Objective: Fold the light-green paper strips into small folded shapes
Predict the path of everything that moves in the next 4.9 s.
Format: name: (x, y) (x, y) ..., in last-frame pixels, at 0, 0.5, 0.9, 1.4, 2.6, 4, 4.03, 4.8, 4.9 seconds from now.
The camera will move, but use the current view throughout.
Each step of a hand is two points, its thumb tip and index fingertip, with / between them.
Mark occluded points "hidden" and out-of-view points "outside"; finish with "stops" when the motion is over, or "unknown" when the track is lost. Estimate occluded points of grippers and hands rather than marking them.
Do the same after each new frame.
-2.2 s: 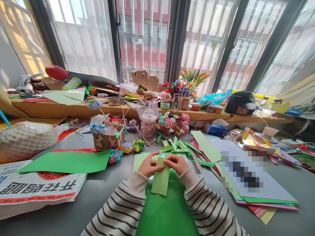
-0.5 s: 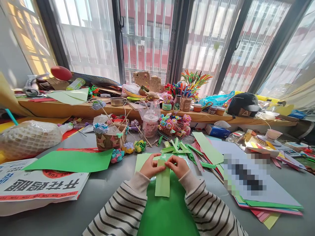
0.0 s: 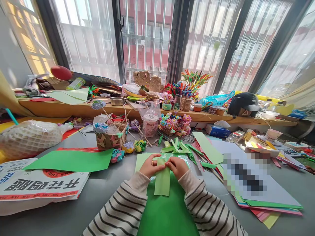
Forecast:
light-green paper strip: (162, 176) (163, 178) (164, 178) (164, 178) (162, 157) (162, 152) (162, 152) (164, 151) (165, 151)
left hand: (166, 166)/(161, 157) (166, 168)/(161, 157) (167, 168)/(162, 157) (167, 167)/(162, 157) (160, 156)/(152, 148) (163, 159)/(155, 152) stops
right hand: (166, 162)/(168, 168) (166, 161)/(166, 164) (167, 156)/(167, 164) (165, 160)/(168, 166) (171, 156)/(174, 160) (169, 162)/(163, 156) (169, 162)/(163, 157) (167, 161)/(166, 163) (167, 161)/(166, 162)

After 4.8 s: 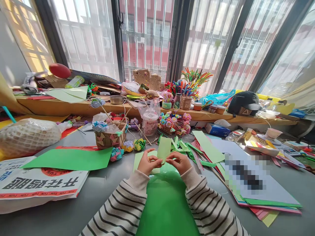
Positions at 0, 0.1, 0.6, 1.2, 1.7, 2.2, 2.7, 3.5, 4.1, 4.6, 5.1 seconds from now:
left hand: (164, 160)/(155, 150) (164, 159)/(155, 150) (167, 165)/(158, 154) (166, 163)/(157, 152) (166, 163)/(158, 153) (166, 163)/(158, 153) (167, 165)/(158, 153) (167, 166)/(159, 155) (167, 166)/(160, 154) (167, 165)/(160, 154) (165, 161)/(159, 153)

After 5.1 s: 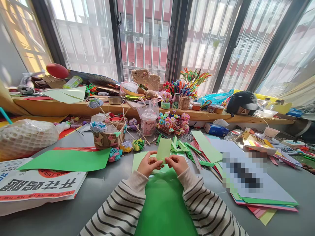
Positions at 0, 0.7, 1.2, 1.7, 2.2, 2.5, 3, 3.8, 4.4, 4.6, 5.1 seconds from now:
light-green paper strip: (164, 151) (165, 150) (166, 150) (165, 150) (167, 151) (167, 152) (166, 151) (166, 152) (161, 158) (158, 163) (162, 169)
right hand: (165, 158)/(167, 164) (165, 158)/(167, 165) (165, 157)/(167, 164) (164, 158)/(166, 164) (163, 159)/(164, 164) (163, 160)/(163, 163) (163, 161)/(163, 164) (163, 161)/(165, 164) (159, 168)/(162, 170) (158, 170)/(163, 174) (166, 158)/(165, 157)

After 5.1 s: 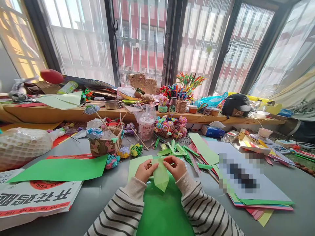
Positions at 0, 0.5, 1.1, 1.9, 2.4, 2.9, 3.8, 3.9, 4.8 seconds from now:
light-green paper strip: (160, 174) (160, 176) (159, 178) (160, 181) (161, 179) (161, 185) (159, 178) (160, 178) (156, 158)
left hand: (160, 163)/(158, 162) (159, 161)/(156, 167) (159, 162)/(156, 167) (162, 166)/(160, 169) (163, 167)/(163, 167) (165, 172)/(164, 171) (162, 167)/(161, 166) (163, 168)/(161, 166) (161, 164)/(159, 167)
right hand: (164, 163)/(163, 161) (165, 164)/(161, 163) (163, 166)/(159, 166) (162, 164)/(166, 171) (164, 164)/(166, 169) (164, 166)/(167, 169) (165, 161)/(173, 169) (168, 158)/(171, 168) (164, 162)/(167, 164)

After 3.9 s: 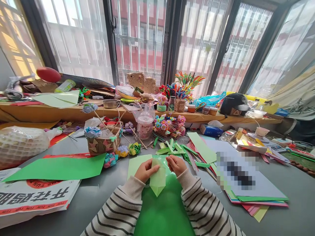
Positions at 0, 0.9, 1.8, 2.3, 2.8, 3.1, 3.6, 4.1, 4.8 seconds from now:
light-green paper strip: (158, 177) (154, 157) (156, 156) (157, 155) (158, 155) (159, 155) (159, 155) (158, 154) (156, 155)
left hand: (161, 166)/(159, 165) (159, 163)/(157, 166) (159, 164)/(157, 165) (157, 162)/(156, 164) (158, 162)/(156, 166) (160, 163)/(158, 167) (162, 169)/(160, 164) (161, 168)/(156, 159) (161, 166)/(157, 160)
right hand: (166, 157)/(169, 167) (162, 161)/(165, 163) (162, 162)/(164, 167) (164, 165)/(159, 160) (162, 167)/(160, 164) (161, 164)/(161, 164) (161, 164)/(162, 165) (161, 164)/(161, 162) (161, 162)/(163, 166)

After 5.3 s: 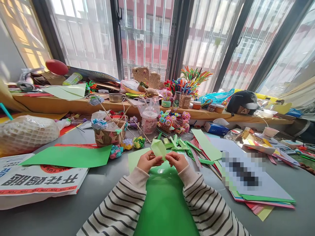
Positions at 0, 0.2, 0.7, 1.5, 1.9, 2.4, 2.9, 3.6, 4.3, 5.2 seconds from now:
light-green paper strip: (159, 149) (158, 150) (158, 151) (155, 152) (154, 152) (154, 152) (154, 153) (156, 154) (156, 154) (165, 159)
left hand: (163, 158)/(160, 154) (164, 159)/(161, 155) (164, 159)/(162, 156) (162, 157)/(156, 152) (161, 157)/(154, 150) (160, 157)/(153, 150) (161, 157)/(153, 151) (163, 160)/(156, 152) (164, 161)/(156, 152) (162, 156)/(160, 157)
right hand: (166, 156)/(164, 158) (166, 155)/(165, 158) (166, 154)/(165, 159) (165, 157)/(165, 163) (164, 159)/(165, 162) (164, 159)/(165, 163) (164, 158)/(166, 163) (165, 158)/(167, 162) (165, 157)/(167, 160) (170, 156)/(169, 154)

